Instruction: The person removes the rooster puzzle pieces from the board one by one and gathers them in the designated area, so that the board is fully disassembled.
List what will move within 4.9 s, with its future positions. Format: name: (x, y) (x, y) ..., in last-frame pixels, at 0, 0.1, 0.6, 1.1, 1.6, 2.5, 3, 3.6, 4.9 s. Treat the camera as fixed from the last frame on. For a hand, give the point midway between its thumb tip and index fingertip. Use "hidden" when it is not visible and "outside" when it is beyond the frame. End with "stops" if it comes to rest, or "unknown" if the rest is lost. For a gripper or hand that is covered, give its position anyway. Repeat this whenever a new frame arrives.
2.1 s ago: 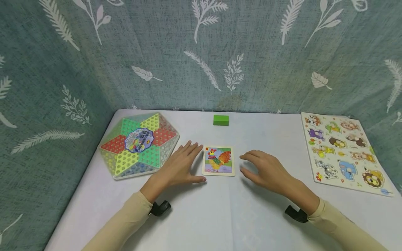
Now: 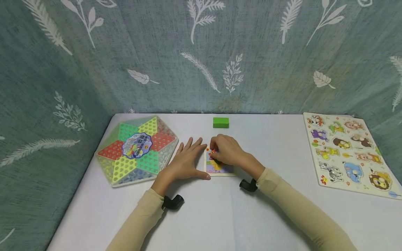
rooster head puzzle piece with red sun: (211, 151) (211, 151) (212, 151) (212, 150) (210, 150) (214, 148) (232, 149) (247, 149) (247, 151)
right hand: (206, 153) (205, 152) (206, 153) (204, 151) (202, 153) (206, 150) (223, 149) (241, 148) (239, 151)

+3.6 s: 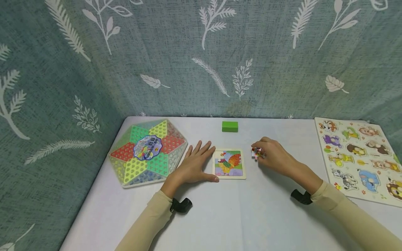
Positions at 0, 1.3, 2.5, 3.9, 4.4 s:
right hand: (250, 152) (248, 155) (228, 151) (216, 158) (217, 157)

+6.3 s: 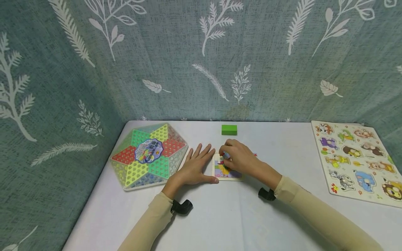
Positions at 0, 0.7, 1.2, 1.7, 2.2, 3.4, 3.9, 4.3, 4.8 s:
blue and green puzzle piece: (226, 155) (241, 156) (252, 156) (263, 156) (268, 157) stops
right hand: (217, 157) (231, 158) (241, 158) (253, 157) (258, 158) (256, 159) (254, 155) (246, 155) (237, 157)

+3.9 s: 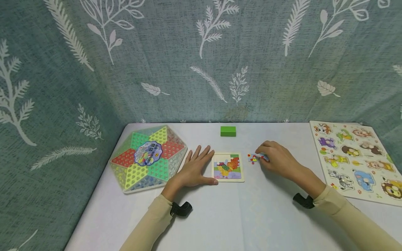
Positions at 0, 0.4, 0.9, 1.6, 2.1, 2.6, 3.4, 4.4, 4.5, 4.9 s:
right hand: (253, 156) (244, 156) (236, 158) (226, 163) (226, 162) (226, 162) (224, 159) (224, 158) (224, 158) (227, 157)

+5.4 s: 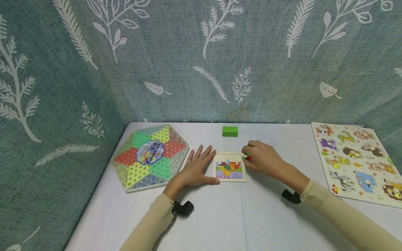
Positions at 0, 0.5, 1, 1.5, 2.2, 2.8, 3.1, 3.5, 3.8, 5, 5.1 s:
green and red rooster tail puzzle piece: (248, 157) (258, 155) (267, 156) (274, 157) (282, 158) stops
right hand: (238, 157) (249, 156) (257, 156) (264, 157) (272, 158) (271, 159) (271, 159) (270, 159) (270, 158) (246, 156) (244, 155)

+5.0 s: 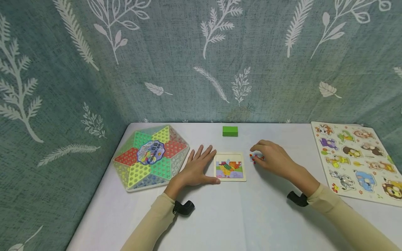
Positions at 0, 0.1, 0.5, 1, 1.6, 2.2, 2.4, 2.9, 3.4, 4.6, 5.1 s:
right hand: (246, 155) (245, 155) (238, 156) (231, 156) (224, 157) (218, 162) (215, 164) (212, 166) (212, 167) (211, 167) (211, 162)

